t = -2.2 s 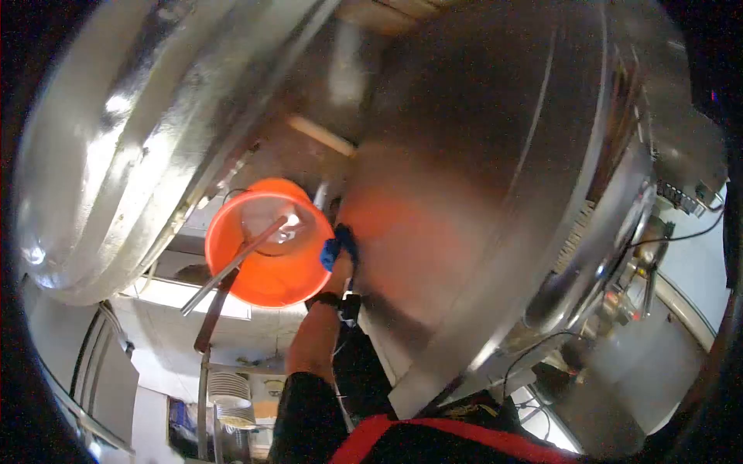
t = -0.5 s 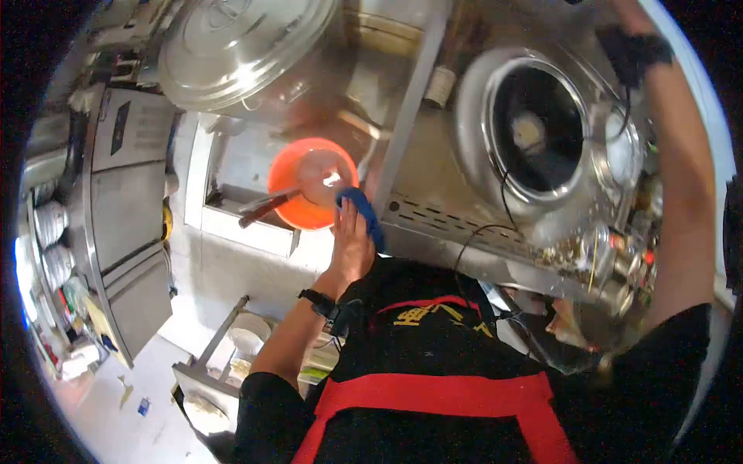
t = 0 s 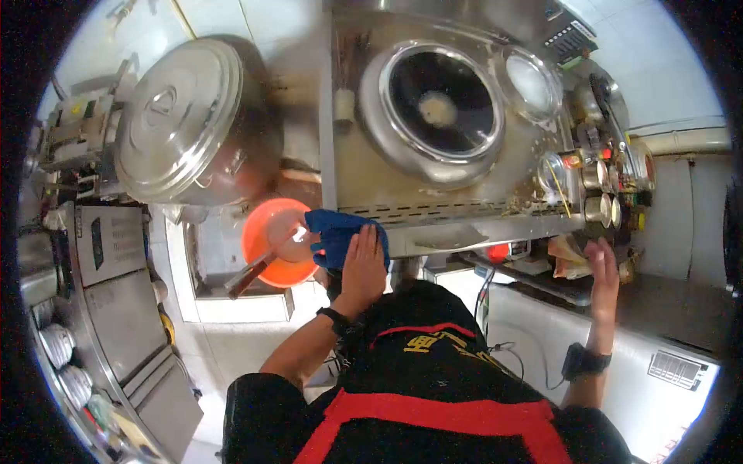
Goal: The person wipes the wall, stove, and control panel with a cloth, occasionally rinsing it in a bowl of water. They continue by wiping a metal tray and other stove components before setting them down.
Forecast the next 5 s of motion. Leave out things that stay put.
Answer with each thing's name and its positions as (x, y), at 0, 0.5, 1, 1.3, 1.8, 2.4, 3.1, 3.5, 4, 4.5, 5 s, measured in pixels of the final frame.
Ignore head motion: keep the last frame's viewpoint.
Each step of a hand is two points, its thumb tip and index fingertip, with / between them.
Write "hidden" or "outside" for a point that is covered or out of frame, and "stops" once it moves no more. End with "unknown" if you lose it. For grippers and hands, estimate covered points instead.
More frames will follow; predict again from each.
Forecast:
blue cloth: (342, 238) (389, 244) (490, 275) (536, 294) (543, 298) (544, 283) (634, 244) (648, 255) (629, 245) (662, 227) (536, 301)
long metal drip tray: (450, 238) (450, 238) (450, 238) (450, 238) (450, 238) (496, 235) (599, 164) (607, 148) (605, 178) (600, 226) (568, 155)
left hand: (381, 263)/(377, 240) (436, 276)/(433, 250) (512, 306)/(515, 278) (419, 280)/(411, 269) (388, 216)/(378, 206) (512, 241)/(500, 234) (620, 238)/(619, 231) (643, 257)/(622, 267) (654, 263)/(649, 243) (620, 310)/(618, 279) (635, 285)/(620, 252)
right hand: (596, 252)/(597, 237) (477, 274)/(466, 262) (499, 268)/(479, 273) (529, 294)/(525, 276) (549, 288)/(538, 284) (550, 277)/(552, 271) (611, 280)/(627, 257) (610, 305)/(641, 286) (626, 255)/(637, 214) (667, 225)/(659, 212) (536, 295)/(543, 275)

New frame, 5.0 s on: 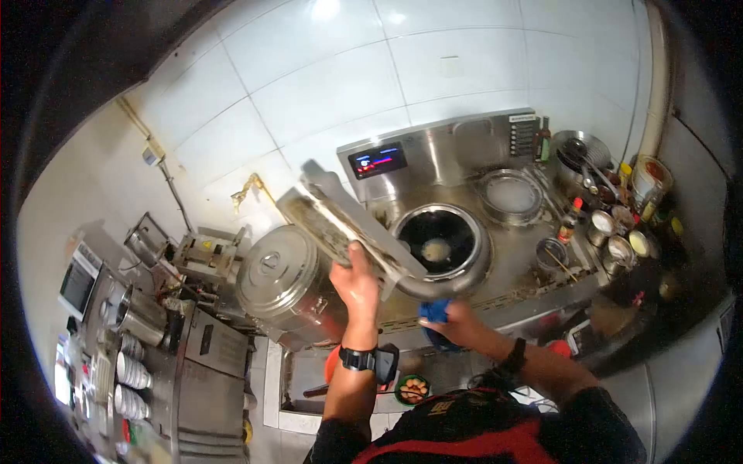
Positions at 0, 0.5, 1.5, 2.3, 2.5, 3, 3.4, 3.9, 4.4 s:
blue cloth: (437, 319) (436, 250) (407, 297) (378, 247) (388, 318) (465, 327) (465, 321) (419, 340) (528, 325)
long metal drip tray: (348, 230) (377, 265) (365, 264) (367, 279) (327, 272) (312, 342) (303, 393) (323, 363) (320, 369)
left hand: (361, 246)/(361, 242) (385, 280)/(383, 265) (372, 275)/(372, 266) (373, 287)/(371, 280) (333, 280)/(333, 272) (314, 357)/(322, 352) (301, 408)/(307, 404) (318, 380)/(322, 376) (319, 380)/(322, 375)
right hand: (429, 312)/(433, 300) (460, 238)/(445, 228) (412, 301)/(401, 278) (385, 271)/(380, 252) (398, 338)/(395, 329) (475, 320)/(471, 319) (457, 338)/(459, 327) (428, 346)/(426, 336) (524, 326)/(533, 320)

